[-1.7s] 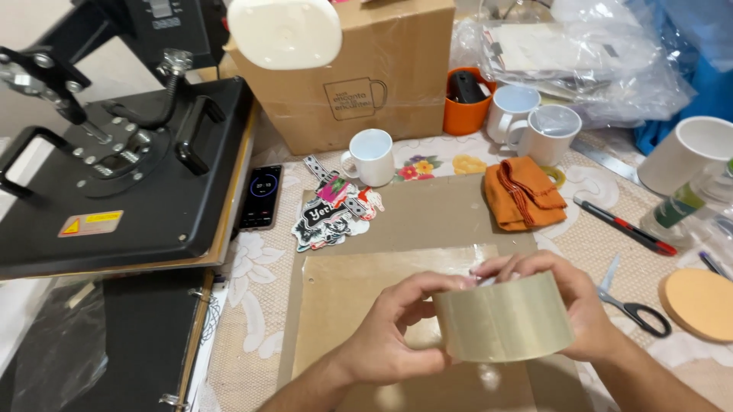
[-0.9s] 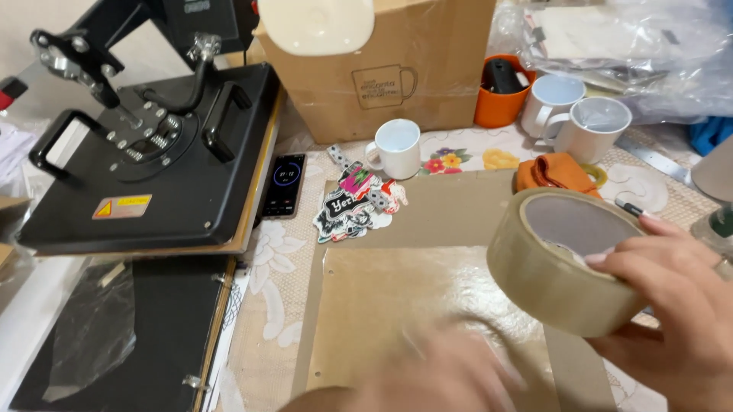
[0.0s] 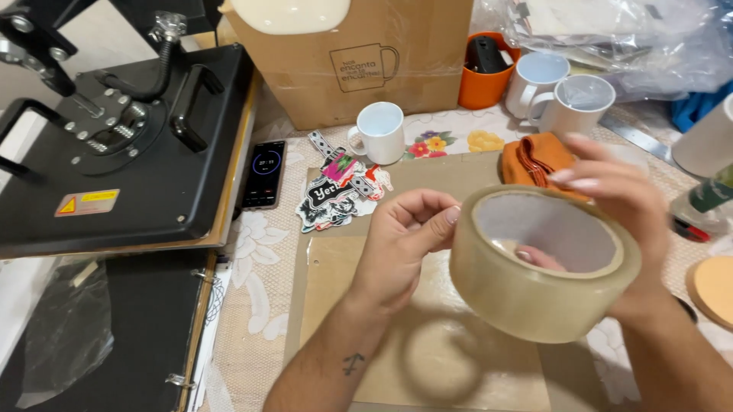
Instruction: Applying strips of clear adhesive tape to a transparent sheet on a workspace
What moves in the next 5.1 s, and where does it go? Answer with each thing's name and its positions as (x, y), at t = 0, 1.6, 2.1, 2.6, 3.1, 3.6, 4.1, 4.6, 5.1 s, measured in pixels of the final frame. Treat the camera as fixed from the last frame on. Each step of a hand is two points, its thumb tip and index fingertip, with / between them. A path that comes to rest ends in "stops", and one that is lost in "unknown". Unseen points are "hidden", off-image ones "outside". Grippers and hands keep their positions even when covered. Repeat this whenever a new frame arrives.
roll of clear packing tape: (543, 263) hidden hidden (598, 278) (595, 271) (593, 271) (585, 272) (574, 269) (571, 270)
left hand: (458, 214)/(458, 209) (289, 278)/(287, 277) (301, 277)/(299, 278) (300, 274)/(297, 277) (302, 276)/(301, 277) stops

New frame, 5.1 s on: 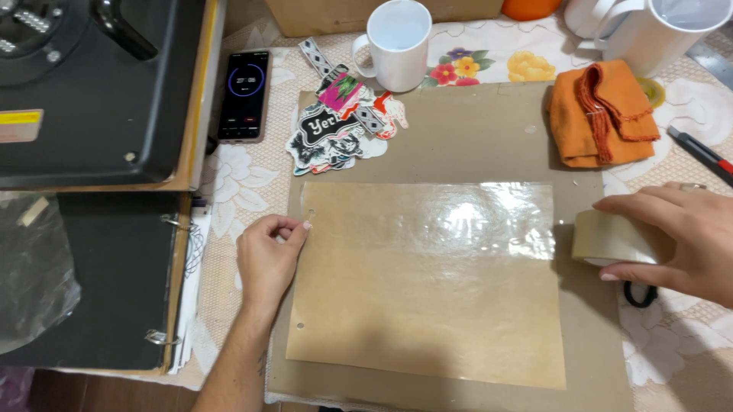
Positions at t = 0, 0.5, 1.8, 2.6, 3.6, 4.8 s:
roll of clear packing tape: (621, 238) hidden (634, 242) (634, 242) (636, 248) (648, 245)
black-handled scissors: (639, 292) (639, 292) (639, 292) (639, 292) (639, 292) (602, 343)
left hand: (304, 226)/(302, 230) (293, 220)/(284, 220) (467, 293)/(444, 206) (483, 313)/(436, 215) (588, 257)/(628, 230) (622, 256)/(658, 241)

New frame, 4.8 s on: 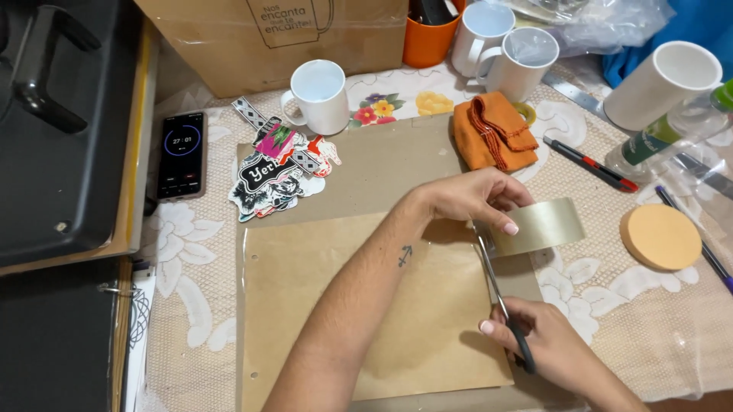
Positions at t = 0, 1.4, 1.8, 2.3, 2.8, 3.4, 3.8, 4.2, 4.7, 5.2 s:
roll of clear packing tape: (536, 225) (546, 46) (236, 91) (443, 277) (465, 282) (453, 282) (448, 313) (498, 299) (552, 260) (545, 258)
black-handled scissors: (502, 303) (523, 212) stops
left hand: (516, 236)/(540, 221) (506, 142)/(506, 66) (228, 209)/(205, 125) (402, 294)/(421, 260) (367, 276)/(406, 269) (390, 278)/(391, 273) (370, 291)/(373, 288) (276, 309)/(277, 308) (230, 300)/(227, 294) (241, 292)/(238, 287)
right hand: (481, 325)/(501, 339) (469, 226)/(477, 194) (444, 207)/(450, 194) (504, 315)/(433, 222) (489, 342)/(497, 255) (462, 347)/(477, 268) (458, 336)/(469, 313) (522, 322)/(504, 269) (569, 295)/(566, 225) (552, 289)/(532, 232)

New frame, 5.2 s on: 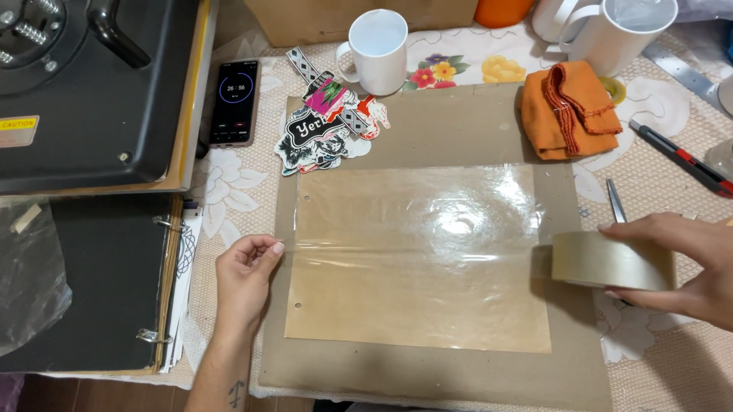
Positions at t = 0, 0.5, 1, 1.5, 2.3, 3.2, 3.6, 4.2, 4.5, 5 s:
roll of clear packing tape: (613, 261) (623, 258) (627, 259) (630, 261) (603, 249) (594, 246) (591, 244) (589, 244) stops
left hand: (282, 246)/(280, 241) (291, 247)/(288, 244) (291, 241)/(289, 240) (287, 241)/(286, 245) (294, 240)/(291, 245) (297, 240)/(297, 245) (298, 246)/(298, 248) (394, 290)/(369, 233) (424, 323)/(404, 254) (436, 309)/(419, 243)

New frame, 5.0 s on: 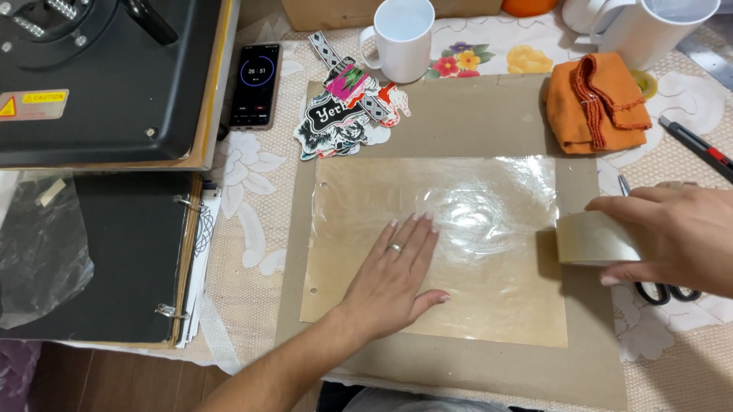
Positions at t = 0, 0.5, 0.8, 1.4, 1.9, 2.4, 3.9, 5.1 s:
roll of clear packing tape: (605, 238) (622, 236) (622, 236) (622, 236) (623, 235) (641, 238) outside (462, 170)
black-handled scissors: (657, 286) (657, 286) (657, 286) (657, 286) (669, 275) outside (625, 285) (625, 285)
left hand: (450, 295)/(436, 229) (450, 300)/(425, 223) (451, 299)/(424, 225) (449, 301)/(423, 229) (648, 237)/(651, 205) (682, 234)/(666, 236) outside (315, 220)/(313, 216)
right hand: (603, 286)/(593, 206) (441, 289)/(436, 224) (525, 294)/(509, 227) (600, 304)/(531, 262) (652, 288)/(678, 245) (691, 390)/(719, 385) (663, 271)/(703, 220) (444, 138)/(426, 159)

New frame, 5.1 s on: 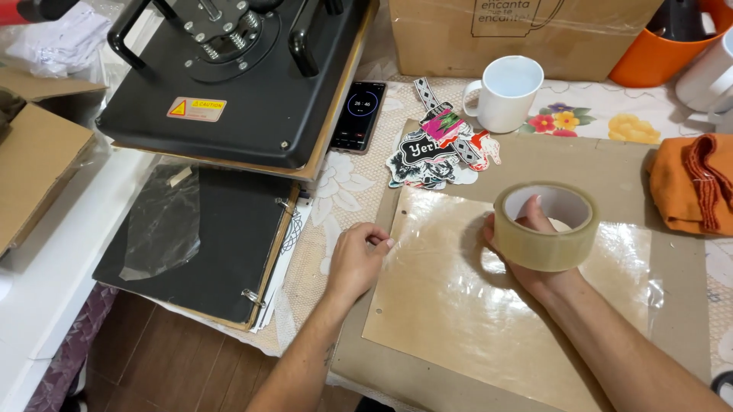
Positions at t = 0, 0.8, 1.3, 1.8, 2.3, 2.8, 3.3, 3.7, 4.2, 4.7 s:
roll of clear packing tape: (545, 225) (626, 167) (648, 166) (641, 168) stops
glossy brown hole-punched sheet: (510, 300) (510, 300) (510, 300) (524, 304) (520, 294) (520, 292) (522, 294) (520, 303) stops
left hand: (391, 244)/(389, 240) (387, 245)/(381, 231) (368, 241)/(371, 227) (399, 232)/(403, 227) (420, 238)/(422, 230) (423, 269)/(430, 235) (401, 249)/(400, 222) (409, 296)/(401, 245) stops
right hand: (533, 192)/(509, 208) (587, 180)/(574, 185) (648, 189)/(591, 180) (491, 219)/(494, 219) (454, 268)/(453, 246) (444, 270)/(447, 262) (447, 268)/(446, 266) (432, 296)/(410, 258) (455, 301)/(425, 254) (496, 287)/(527, 235)

